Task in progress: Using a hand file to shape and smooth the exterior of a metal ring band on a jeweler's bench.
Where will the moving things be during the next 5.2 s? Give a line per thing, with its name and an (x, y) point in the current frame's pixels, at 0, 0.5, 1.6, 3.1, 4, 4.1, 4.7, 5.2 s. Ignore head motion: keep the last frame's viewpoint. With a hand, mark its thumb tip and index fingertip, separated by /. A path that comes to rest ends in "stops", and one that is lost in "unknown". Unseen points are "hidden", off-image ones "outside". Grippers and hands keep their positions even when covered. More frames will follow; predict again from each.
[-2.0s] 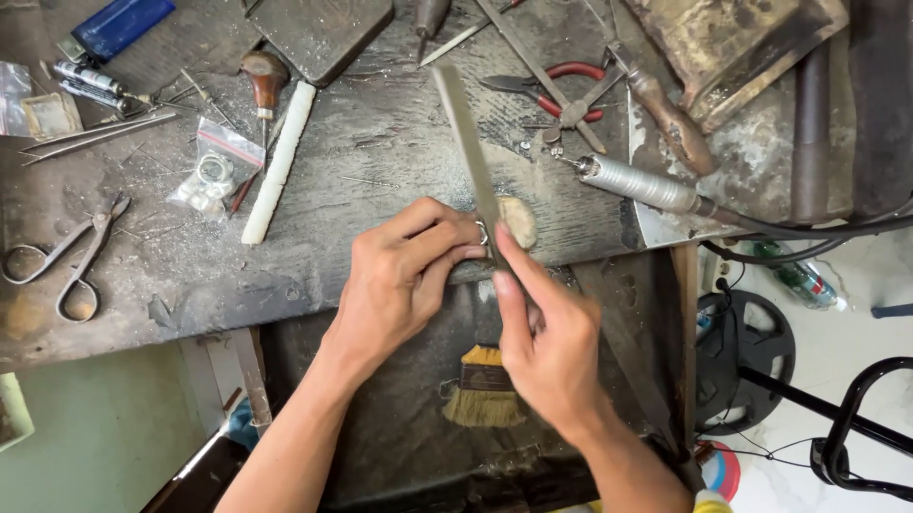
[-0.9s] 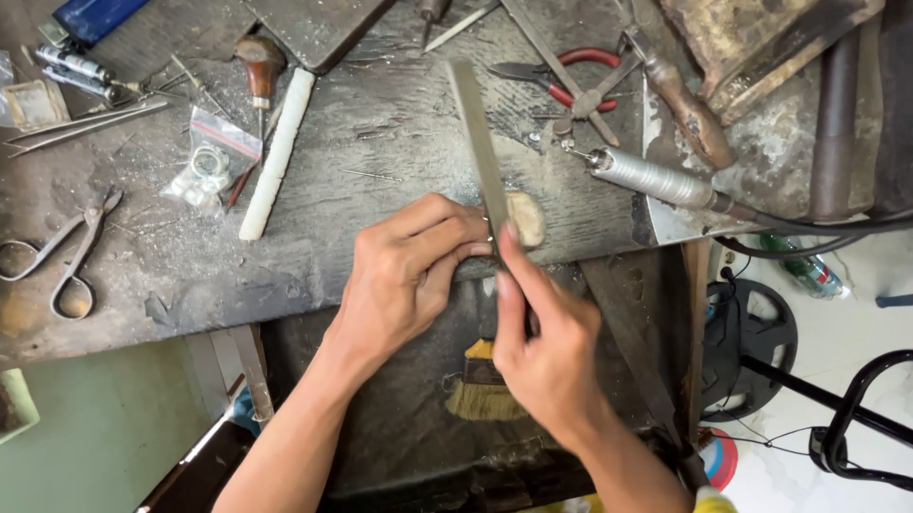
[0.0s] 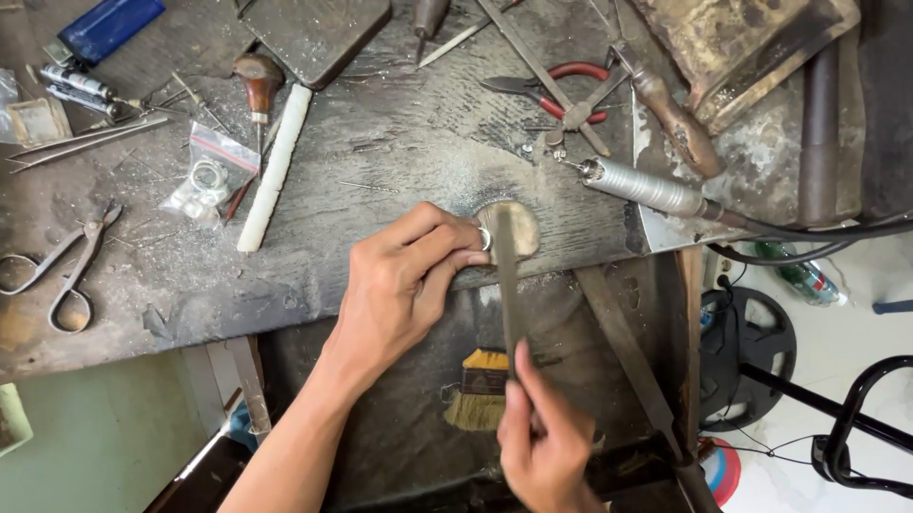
flat metal hand file: (512, 322) (508, 208) (475, 182) (531, 312) (509, 317) (504, 272) (539, 349) (538, 336)
left hand: (474, 243)/(482, 256) (476, 245)/(481, 252) (473, 245)/(484, 255) (473, 247)/(481, 248) (471, 245)/(477, 252) (472, 247)/(482, 250) (474, 255)/(477, 226) (468, 258)/(470, 218)
right hand: (512, 388)/(518, 353) (511, 322)/(524, 277) (507, 286)/(496, 233) (527, 390)/(535, 349) (509, 391)/(519, 362) (501, 347)/(514, 314) (537, 400)/(545, 370) (535, 393)/(546, 360)

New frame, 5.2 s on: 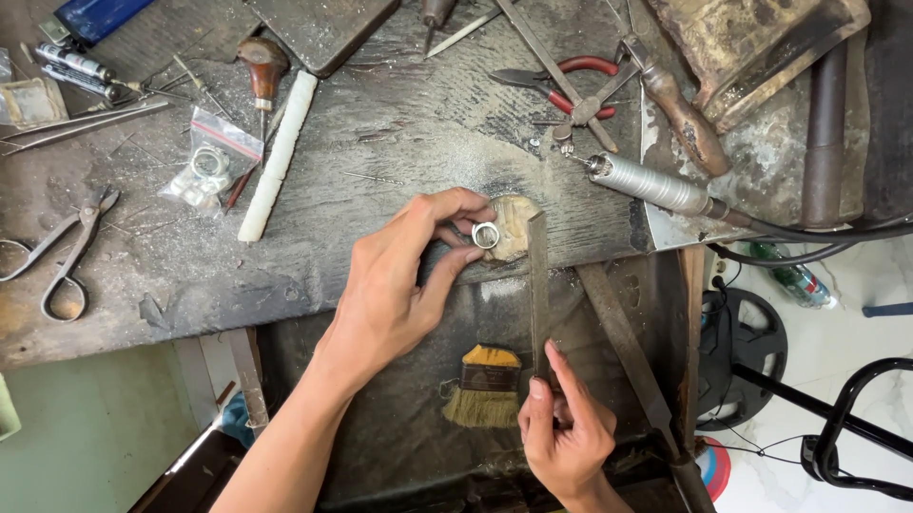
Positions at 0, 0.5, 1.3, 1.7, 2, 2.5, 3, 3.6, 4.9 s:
flat metal hand file: (541, 331) (527, 344) (494, 183) (516, 342) (486, 155) (497, 187) (508, 256) (504, 232) (508, 220)
left hand: (475, 249)/(479, 208) (488, 246)/(486, 242) stops
right hand: (537, 387)/(548, 355) (526, 401)/(530, 362) (501, 289)/(503, 247) (515, 397)/(525, 365) (501, 268)/(501, 223) (496, 292)/(510, 251) (504, 333)/(513, 298) (502, 319)/(513, 284) (504, 311)/(519, 279)

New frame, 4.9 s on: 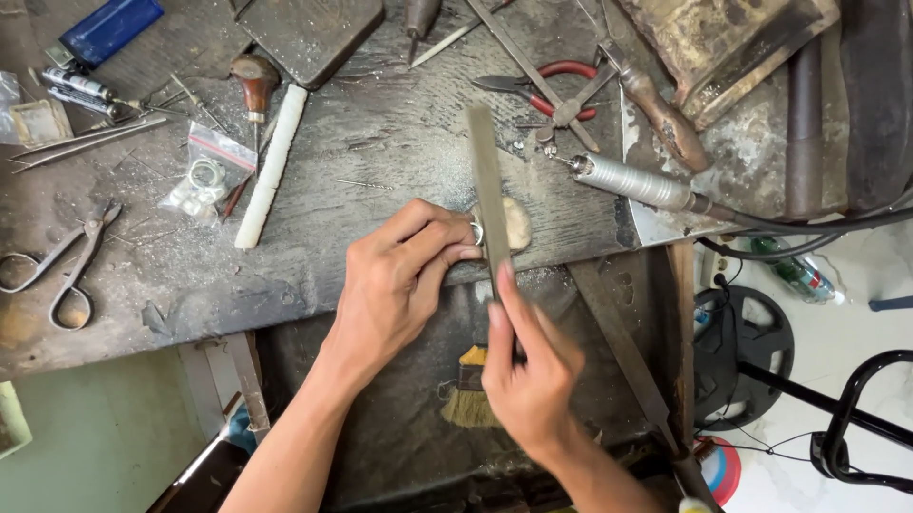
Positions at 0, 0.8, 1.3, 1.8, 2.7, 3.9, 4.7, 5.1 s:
flat metal hand file: (494, 219) (507, 325) (520, 317) (474, 167) (510, 340) (498, 274) (498, 201) (483, 179)
right hand: (493, 308)/(506, 276) (502, 372)/(513, 343) (524, 388)/(527, 353) (490, 275)/(489, 232) (507, 389)/(518, 361) (501, 344)/(508, 312) (500, 304)/(511, 267) (492, 288)/(501, 248)

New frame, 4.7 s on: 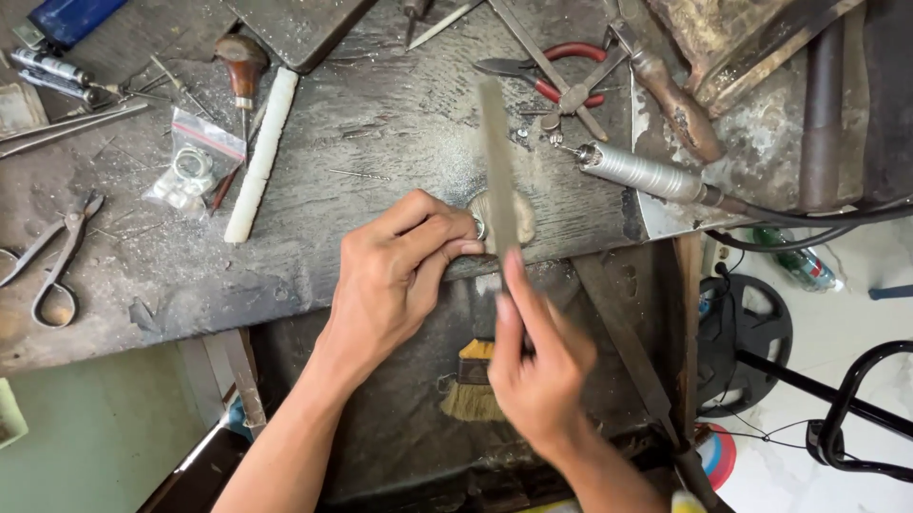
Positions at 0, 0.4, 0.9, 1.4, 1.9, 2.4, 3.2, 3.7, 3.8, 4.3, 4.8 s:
flat metal hand file: (502, 194) (487, 171) (493, 218) (501, 250) (500, 256) (560, 281) (581, 315) (568, 313) (563, 319) (568, 316) (557, 268)
silver ring band: (476, 228) (478, 228) (476, 228) (478, 229) (478, 228) (476, 242) (538, 256) (540, 254) (538, 254) stops
left hand: (468, 233)/(479, 239) (470, 232)/(479, 242) (471, 234)/(480, 239) (473, 236)/(479, 241) (470, 233)/(479, 240) (491, 253)/(481, 231) (540, 263)/(542, 268) (541, 258)/(531, 259) (538, 256)/(531, 256) (532, 252)/(523, 287) (534, 247)/(522, 282)
right hand: (502, 301)/(515, 264) (494, 284)/(504, 243) (497, 307)/(504, 274) (499, 319)/(509, 291) (502, 333)/(512, 299) (558, 358)/(567, 314) (588, 387)/(590, 339) (580, 391)/(580, 348) (578, 395)/(576, 352) (575, 389)/(579, 352) (571, 352)/(572, 313)

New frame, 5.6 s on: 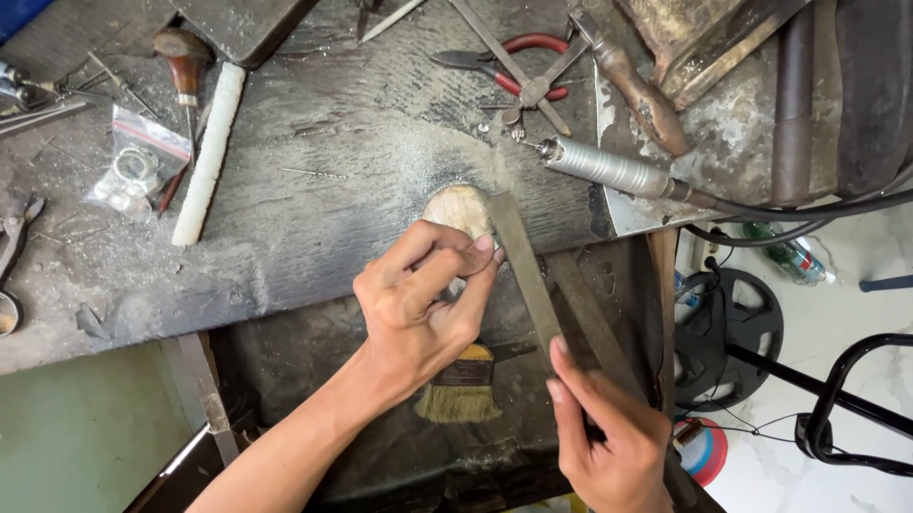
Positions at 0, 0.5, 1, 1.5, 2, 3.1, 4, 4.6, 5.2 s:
flat metal hand file: (542, 312) (523, 269) (507, 211) (543, 313) (496, 201) (525, 271) (548, 329) (504, 231) (546, 323)
right hand: (554, 383)/(557, 343) (537, 347)/(537, 306) (529, 309)/(528, 270) (553, 382)/(556, 341) (520, 295)/(515, 249) (541, 344)/(540, 305) (558, 394)/(562, 357) (528, 316)/(520, 275) (556, 387)/(561, 351)

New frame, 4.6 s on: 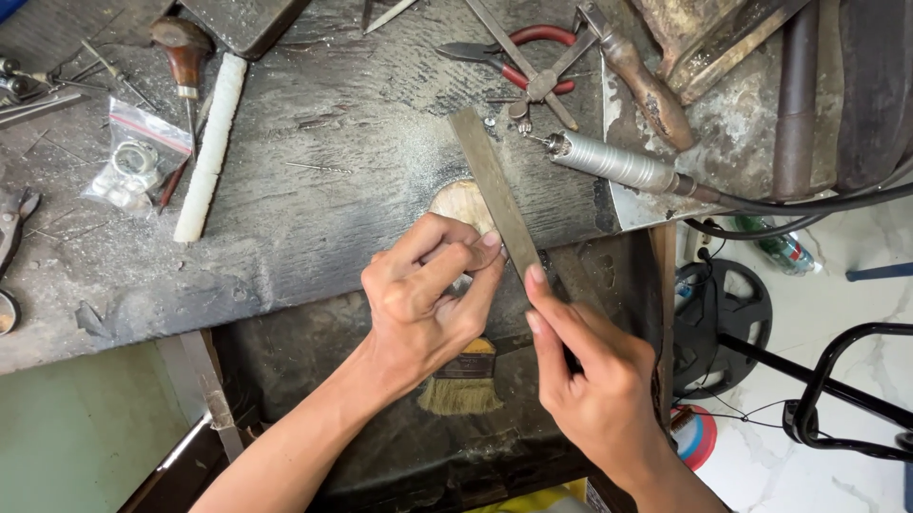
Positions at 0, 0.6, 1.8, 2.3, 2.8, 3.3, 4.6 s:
flat metal hand file: (512, 229) (552, 320) (537, 269) (538, 294) (510, 216) (537, 262) (506, 215)
right hand: (535, 314)/(528, 273) (562, 384)/(567, 348) (547, 345)/(553, 307) (551, 362)/(553, 325) (531, 306)/(527, 267) (549, 341)/(555, 304) (529, 309)/(527, 267)

